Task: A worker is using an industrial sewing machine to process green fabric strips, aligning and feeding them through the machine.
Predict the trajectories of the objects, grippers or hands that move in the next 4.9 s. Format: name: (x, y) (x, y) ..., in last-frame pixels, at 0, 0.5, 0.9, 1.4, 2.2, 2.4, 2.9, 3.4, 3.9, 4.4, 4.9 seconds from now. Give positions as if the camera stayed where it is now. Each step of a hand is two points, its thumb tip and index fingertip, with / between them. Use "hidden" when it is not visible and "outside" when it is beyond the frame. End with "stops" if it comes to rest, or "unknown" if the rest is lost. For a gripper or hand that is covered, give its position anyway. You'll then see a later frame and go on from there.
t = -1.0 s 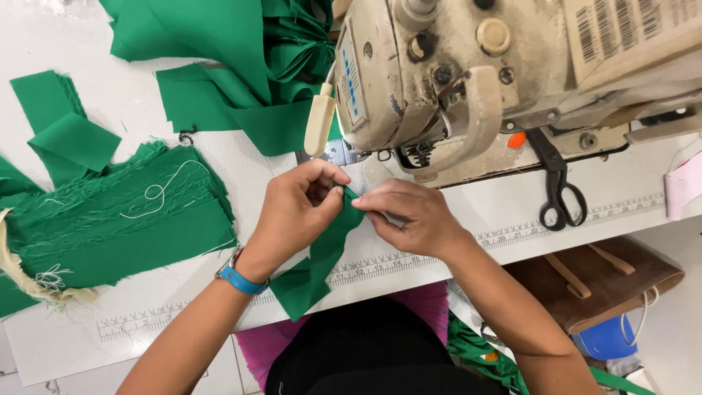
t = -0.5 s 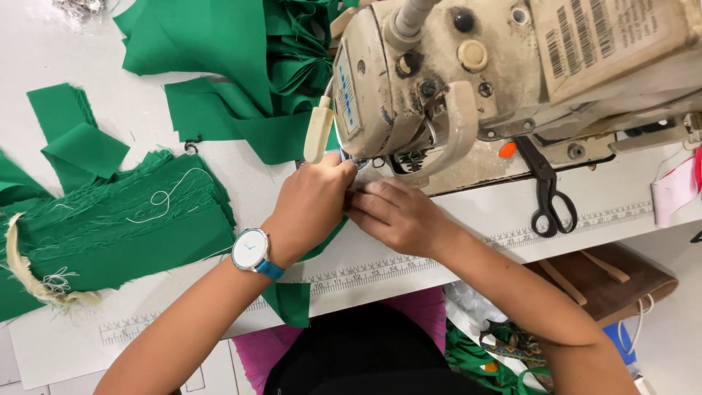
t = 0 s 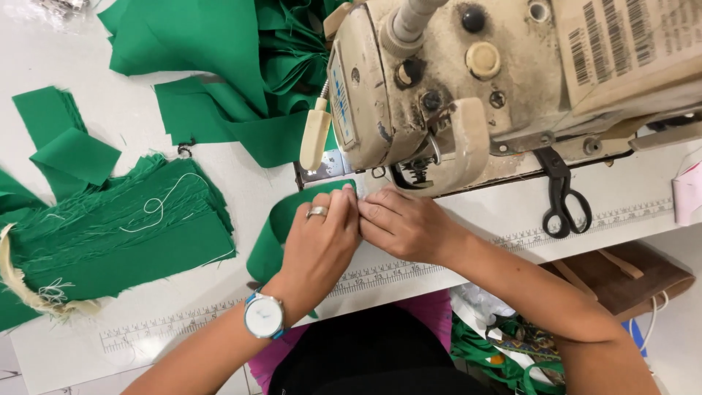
green fabric strip: (274, 234) (267, 210) (261, 217) (254, 218) (249, 206) (249, 204) (239, 203) (284, 222) (283, 102) (246, 81) (246, 81)
green fabric strip: hidden hidden hidden hidden hidden hidden hidden hidden hidden (89, 283) (126, 334)
left hand: (347, 210)/(351, 189) (349, 202)/(345, 160) (362, 207)/(342, 158) (346, 204)/(347, 163) (337, 205)/(345, 171) (334, 202)/(343, 169) (328, 176)/(333, 146) (312, 83)/(266, 44) (274, 148)/(277, 149) (204, 235)/(200, 229) (243, 292)/(247, 283)
right hand: (354, 219)/(355, 219) (365, 198)/(347, 185) (362, 205)/(345, 187) (364, 202)/(348, 187) (358, 201)/(343, 173) (355, 200)/(339, 170) (357, 200)/(338, 170) (368, 197)/(360, 176) (371, 201)/(358, 179) (371, 203)/(359, 184) (361, 257)/(348, 229)

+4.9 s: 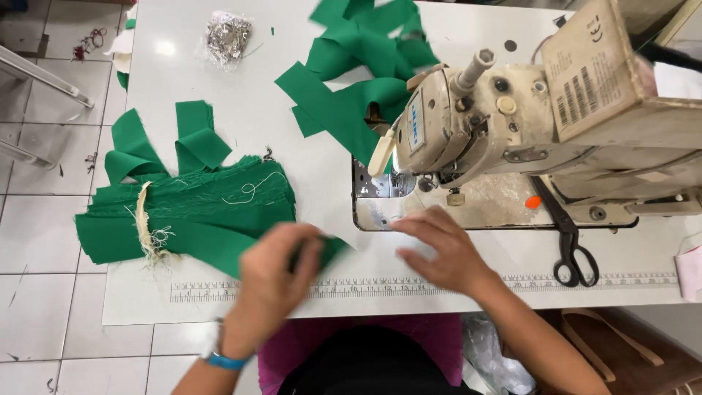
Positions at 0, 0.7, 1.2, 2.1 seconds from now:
green fabric strip: (233, 250) (395, 274) (395, 267) (394, 269)
left hand: (314, 244)/(319, 237) (386, 241)/(393, 237) (391, 226)/(400, 218) (396, 229)/(407, 228)
right hand: (398, 251)/(391, 226) (416, 241)/(413, 234) (414, 232)/(409, 214) (424, 244)/(419, 242)

